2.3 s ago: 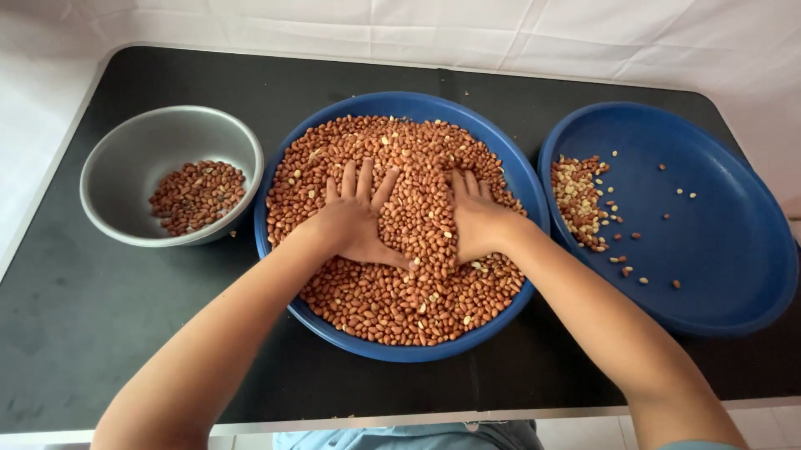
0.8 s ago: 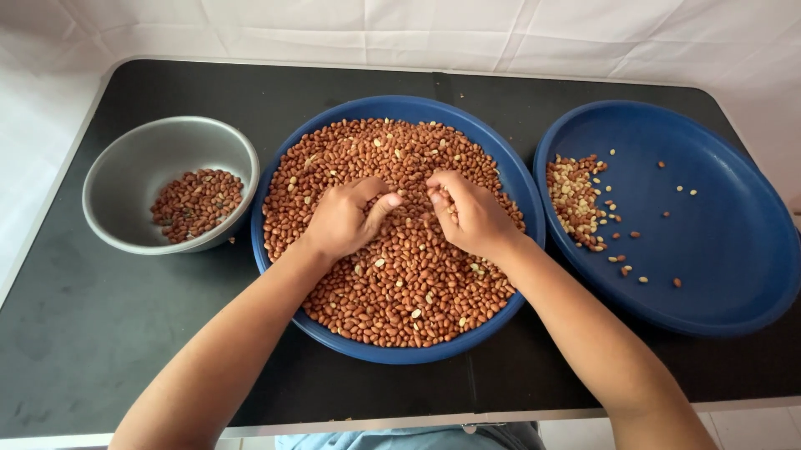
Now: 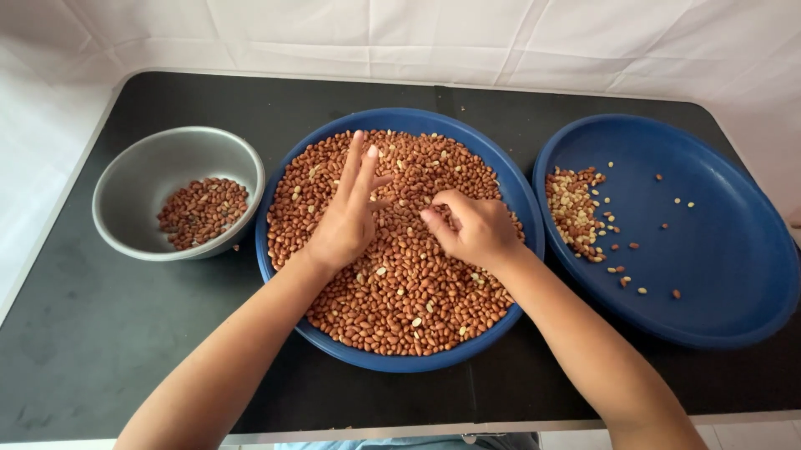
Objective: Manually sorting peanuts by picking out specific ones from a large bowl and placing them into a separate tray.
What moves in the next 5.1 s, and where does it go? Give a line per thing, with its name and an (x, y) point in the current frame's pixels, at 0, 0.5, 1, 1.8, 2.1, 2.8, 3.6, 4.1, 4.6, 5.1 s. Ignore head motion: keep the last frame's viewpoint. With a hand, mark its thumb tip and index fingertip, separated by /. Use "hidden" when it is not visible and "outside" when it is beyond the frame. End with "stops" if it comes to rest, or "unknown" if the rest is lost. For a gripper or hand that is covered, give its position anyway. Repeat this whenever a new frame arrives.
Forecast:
left hand: (359, 200)/(375, 149) (381, 179)/(364, 155) (412, 233)/(415, 199) (399, 209)/(391, 196) (392, 206)/(394, 184) (388, 214)/(389, 206) (386, 217)/(386, 211) stops
right hand: (423, 212)/(435, 205) (451, 215)/(432, 188) (438, 238)/(417, 210) (430, 206)/(438, 215) (444, 228)/(424, 201) (436, 297)/(422, 279) (408, 299)/(404, 293) (452, 247)/(442, 245) (482, 237)/(470, 235) (479, 277)/(481, 281)

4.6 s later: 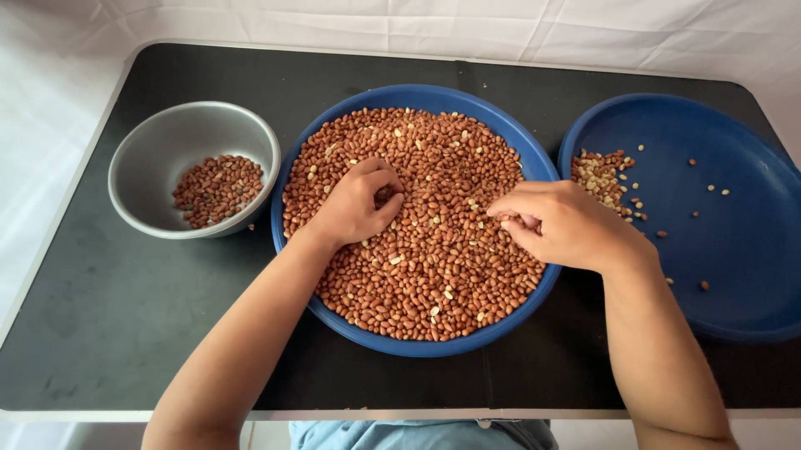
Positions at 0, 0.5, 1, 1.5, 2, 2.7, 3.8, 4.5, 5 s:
pale split peanut: (434, 311) (434, 311) (434, 311) (434, 311) (434, 311) (434, 311) (434, 308) (520, 183) hidden
right hand: (504, 222)/(492, 219) (498, 263)/(500, 267) (485, 239)/(481, 249) (489, 208)/(479, 209) (486, 274)/(456, 257) (464, 254)/(449, 244) (435, 306)/(453, 311) (544, 154)/(512, 159) (492, 182)/(497, 196)

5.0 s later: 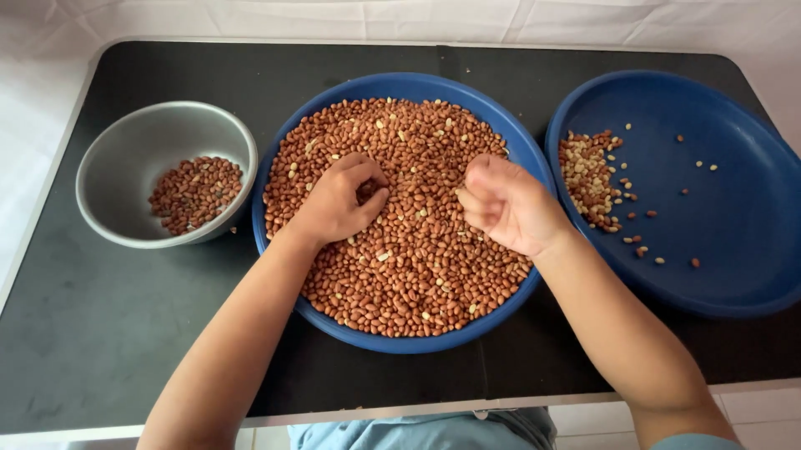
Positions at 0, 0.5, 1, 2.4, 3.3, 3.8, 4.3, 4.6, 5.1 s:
right hand: (476, 171)/(482, 186) (382, 264)/(375, 247) (484, 172)/(471, 181) (435, 294)/(440, 283) (462, 199)/(447, 197) (443, 276)/(435, 263) (448, 244)/(442, 248) (495, 197)/(485, 197) (457, 300)/(439, 282)

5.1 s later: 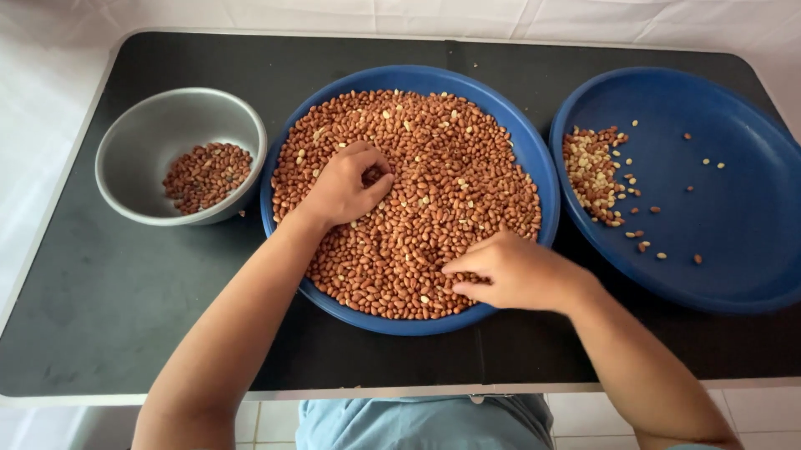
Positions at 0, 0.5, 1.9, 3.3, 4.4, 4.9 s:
left hand: (391, 177)/(388, 172) (392, 180)/(388, 173) (390, 180)/(387, 172) (388, 175)/(388, 170) (414, 212)/(399, 153) (395, 209)/(397, 157)
right hand: (455, 283)/(439, 266) (451, 267)/(444, 269) (468, 184)/(455, 175) (477, 180)/(473, 169) (630, 94)/(607, 92) (478, 241)/(454, 169)

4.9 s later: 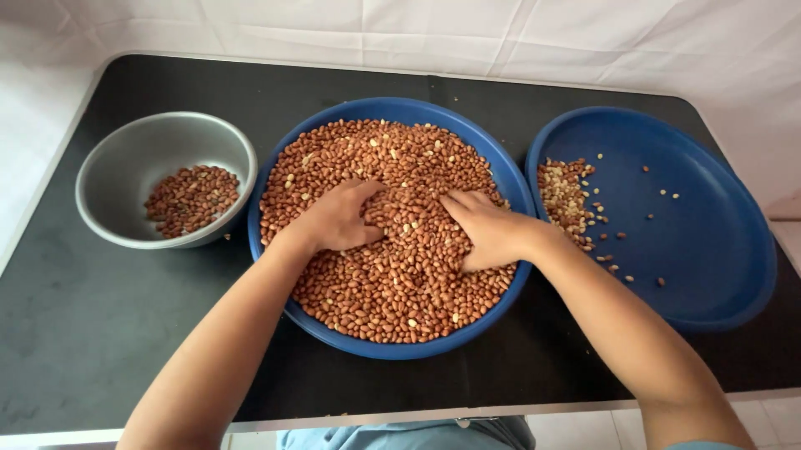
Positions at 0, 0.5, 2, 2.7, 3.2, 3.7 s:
left hand: (383, 235)/(385, 184) (359, 205)/(378, 169) (401, 228)/(407, 219) (396, 209)/(396, 200) (366, 215)/(399, 177) (390, 232)/(401, 222)
right hand: (464, 267)/(441, 198) (432, 217)/(407, 194) (425, 230)/(420, 182) stops

